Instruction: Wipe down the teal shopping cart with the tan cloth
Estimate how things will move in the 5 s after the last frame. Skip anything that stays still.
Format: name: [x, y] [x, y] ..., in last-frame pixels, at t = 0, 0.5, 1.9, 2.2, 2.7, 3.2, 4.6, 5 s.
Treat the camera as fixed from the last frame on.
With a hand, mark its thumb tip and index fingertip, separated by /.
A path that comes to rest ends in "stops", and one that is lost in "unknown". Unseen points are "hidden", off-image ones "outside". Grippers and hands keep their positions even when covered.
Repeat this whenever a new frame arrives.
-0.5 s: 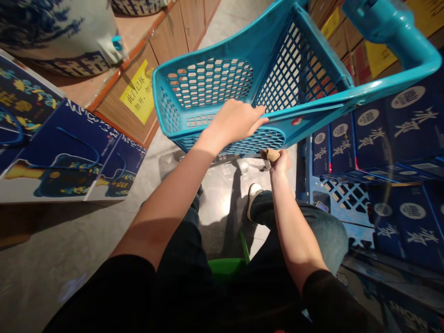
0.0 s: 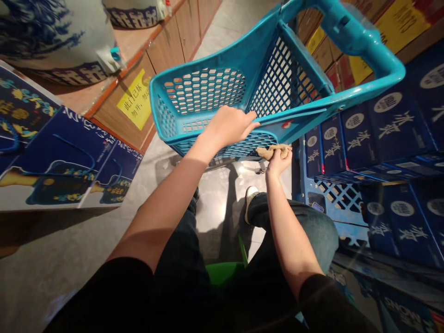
tan cloth: [271, 151] [310, 133] [303, 122] [254, 134] [244, 137] [274, 135] [252, 147] [266, 142]
left hand: [254, 123]/[249, 122] [254, 123]/[249, 122] [249, 123]/[243, 124] [243, 117]/[243, 124] [247, 123]/[243, 135] [246, 122]/[244, 127] stops
right hand: [278, 148]/[281, 148] [315, 127]/[323, 124] [300, 122]/[299, 117] [252, 133]/[253, 126] [245, 136]/[245, 131] [270, 137]/[272, 132] [255, 145]/[257, 143] [266, 143]/[267, 141]

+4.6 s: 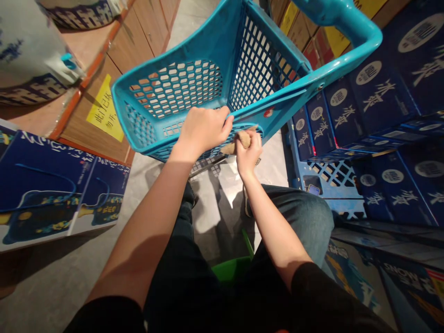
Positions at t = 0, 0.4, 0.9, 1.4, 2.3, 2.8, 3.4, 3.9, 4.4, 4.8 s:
tan cloth: [239, 142] [252, 134] [238, 140] [232, 144] [246, 139] [233, 141] [234, 140] [249, 128] [240, 133] [210, 153]
left hand: [229, 118]/[226, 121] [229, 118]/[225, 121] [229, 118]/[225, 121] [228, 118]/[226, 120] [229, 118]/[227, 121] [230, 119]/[229, 121] [229, 118]/[228, 124] [229, 114]/[225, 128] [229, 120]/[232, 128] [228, 118]/[230, 125]
right hand: [242, 139]/[243, 136] [252, 135]/[253, 133] [243, 138]/[244, 136] [237, 138]/[239, 138] [249, 134]/[253, 139] [230, 139]/[231, 137] [233, 142]/[233, 136] [247, 134]/[246, 127] [240, 134]/[239, 130] [212, 151]/[208, 145]

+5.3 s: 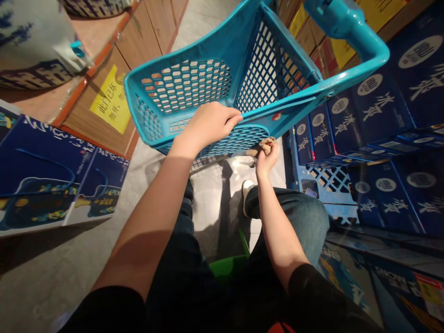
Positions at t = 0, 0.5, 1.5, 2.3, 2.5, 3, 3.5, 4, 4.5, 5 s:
tan cloth: [262, 146] [254, 154] [261, 141] [249, 152] [262, 138] [271, 133] [261, 144] [253, 152] [247, 157] [248, 149]
right hand: [261, 151]/[262, 146] [255, 153]/[254, 151] [261, 145]/[262, 145] [250, 150]/[252, 153] [258, 140]/[258, 141] [268, 136]/[267, 136] [261, 142]/[261, 146] [254, 150]/[255, 151] [250, 153]/[251, 155] [249, 151]/[250, 150]

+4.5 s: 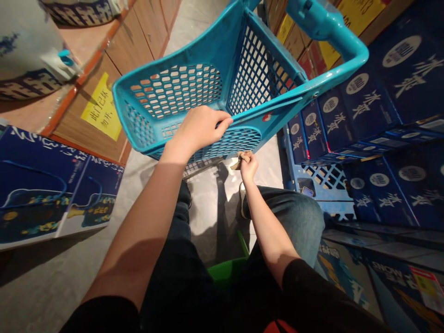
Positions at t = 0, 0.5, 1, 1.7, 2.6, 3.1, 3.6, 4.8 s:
tan cloth: [242, 158] [243, 151] [242, 139] [233, 150] [259, 128] [253, 135] [243, 148] [247, 143]
right hand: [245, 154]/[246, 156] [244, 152]/[244, 152] [240, 146]/[239, 143] [234, 155]/[233, 151] [252, 137]/[252, 132] [250, 142]/[250, 138] [245, 145]/[245, 147] [248, 140]/[248, 140]

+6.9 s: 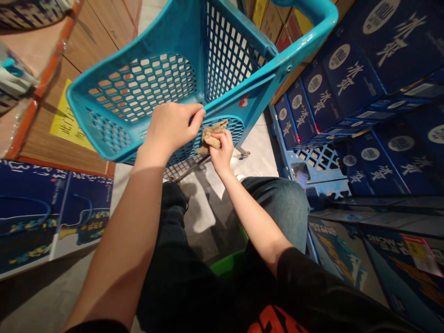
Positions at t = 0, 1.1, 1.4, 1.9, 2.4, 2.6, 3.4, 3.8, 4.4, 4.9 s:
teal shopping cart: [201, 83] [190, 81] [180, 78] [170, 74] [168, 72] [167, 69] [169, 70] [168, 71] [171, 73] [175, 73]
tan cloth: [212, 137] [214, 142] [226, 102] [217, 112] [197, 121] [194, 125] [201, 112] [185, 132] [223, 99] [197, 122]
left hand: [201, 113]/[204, 121] [184, 138]/[196, 104] [184, 134]/[194, 99] [176, 120]/[189, 98] [175, 115]/[189, 94] [176, 116]/[189, 95] [176, 112]/[186, 100] [176, 115]/[185, 100] stops
right hand: [210, 140]/[208, 138] [214, 137]/[216, 138] [225, 103]/[227, 104] [217, 107]/[219, 108] [199, 115]/[202, 114] [186, 124]/[193, 124] [199, 107]/[204, 107] [183, 123]/[186, 124] [221, 101]/[224, 99] [199, 128]/[193, 128]

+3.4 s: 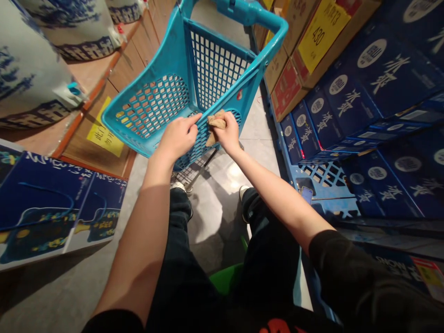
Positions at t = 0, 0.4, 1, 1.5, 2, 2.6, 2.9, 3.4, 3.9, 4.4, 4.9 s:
tan cloth: [214, 127] [199, 143] [234, 117] [210, 135] [236, 125] [218, 134] [215, 134] [215, 136] [211, 134] [214, 134] [217, 132]
left hand: [194, 126]/[203, 117] [194, 129]/[202, 117] [195, 130]/[204, 116] [194, 131]/[202, 117] [195, 131]/[203, 116] [194, 135]/[202, 118] [194, 133]/[203, 118] [195, 134]/[204, 119] stops
right hand: [213, 122]/[217, 123] [198, 135]/[201, 136] [232, 118]/[234, 116] [211, 140]/[206, 140] [236, 127]/[235, 126] [215, 130]/[214, 127] [213, 132]/[210, 129] [216, 146]/[206, 137] [211, 140]/[203, 133] [212, 138]/[208, 132] [217, 141]/[212, 134]

